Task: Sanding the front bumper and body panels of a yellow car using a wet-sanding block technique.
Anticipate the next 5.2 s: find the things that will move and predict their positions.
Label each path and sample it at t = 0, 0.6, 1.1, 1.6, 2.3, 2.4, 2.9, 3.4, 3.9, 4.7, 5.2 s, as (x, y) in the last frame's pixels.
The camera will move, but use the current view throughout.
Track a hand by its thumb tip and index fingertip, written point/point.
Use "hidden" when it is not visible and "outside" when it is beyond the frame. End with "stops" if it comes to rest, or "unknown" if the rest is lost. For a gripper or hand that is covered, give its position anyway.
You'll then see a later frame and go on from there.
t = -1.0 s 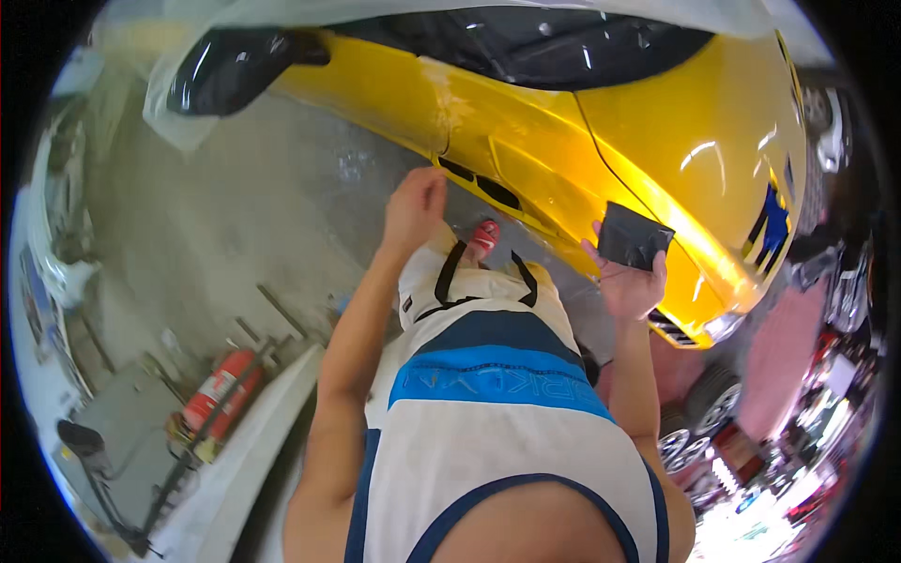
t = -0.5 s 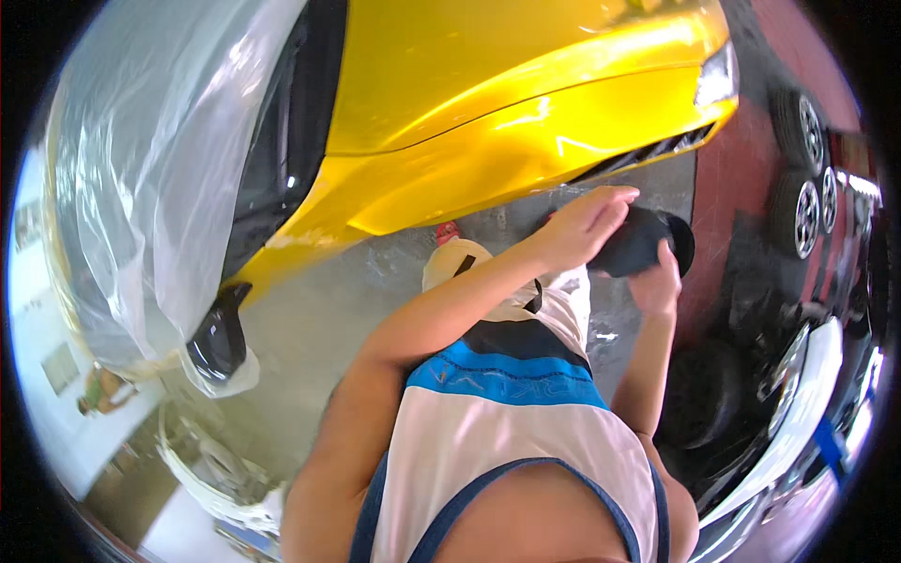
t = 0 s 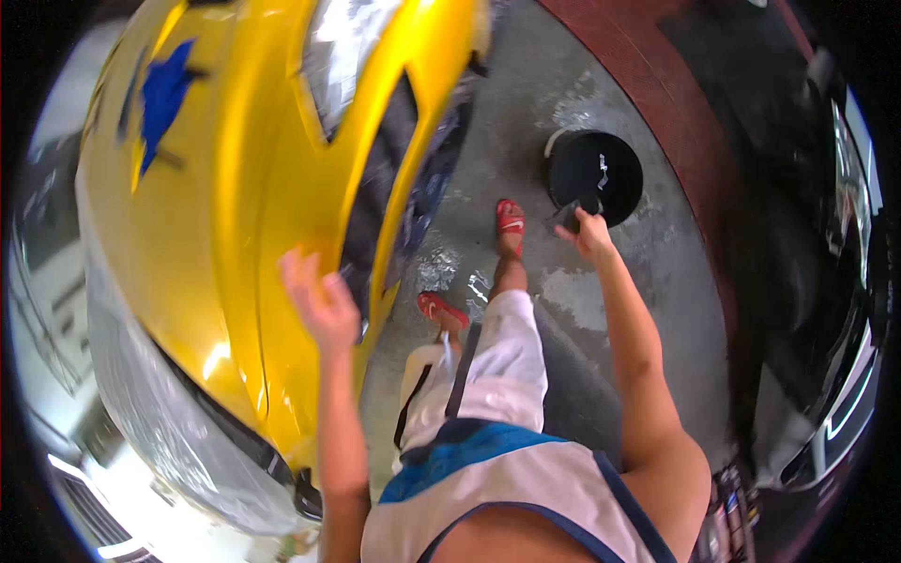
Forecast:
black sandpaper sanding block: (567, 217) (566, 200) (544, 193) (275, 375) (240, 440) (240, 431) (235, 398) (288, 420) (261, 402) (270, 429) (281, 434)
left hand: (329, 281)/(312, 262) (291, 288)/(259, 265) (323, 260)/(299, 240) (283, 359)/(258, 366) (267, 448)/(275, 454) (267, 443)/(278, 450) (256, 421)/(268, 432) (286, 428)/(274, 414) (249, 394)/(270, 411) (261, 427)/(279, 440) (275, 431)/(282, 444)
right hand: (570, 207)/(564, 205) (566, 189)/(562, 191) (549, 198)/(536, 192) (296, 399)/(290, 374) (240, 446)/(244, 433) (240, 437)/(242, 425) (234, 404)/(223, 395) (273, 426)/(273, 416) (223, 410)/(220, 407) stops

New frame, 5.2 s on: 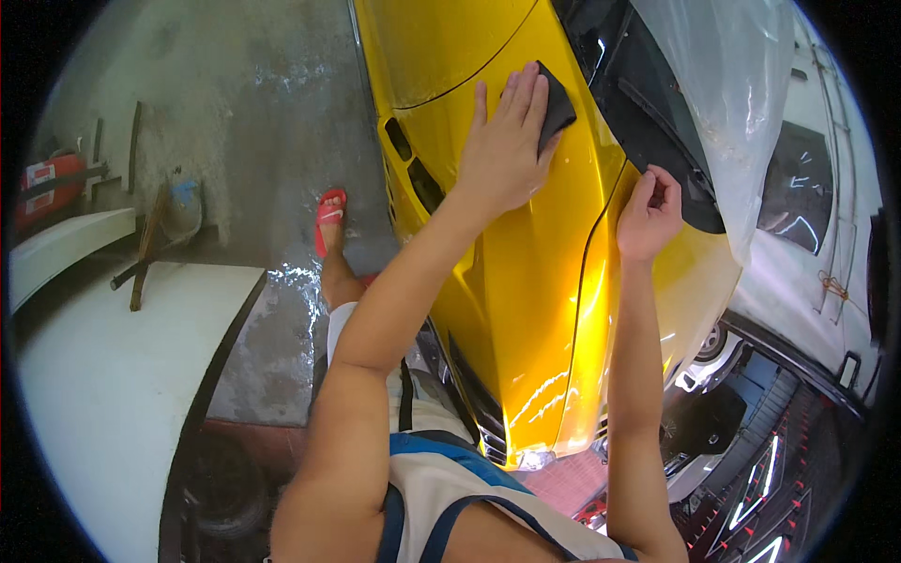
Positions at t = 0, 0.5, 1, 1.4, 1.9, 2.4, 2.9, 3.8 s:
black sandpaper sanding block: (543, 108) (548, 60) (553, 51) (548, 58) (493, 97) (500, 94) (458, 158) hidden
left hand: (559, 121)/(541, 63) (559, 91)/(540, 33) (562, 74)/(545, 16) (558, 96)/(544, 35) (499, 126)/(507, 75) (494, 126)/(509, 70) (463, 179)/(465, 128) (463, 249)/(457, 205)

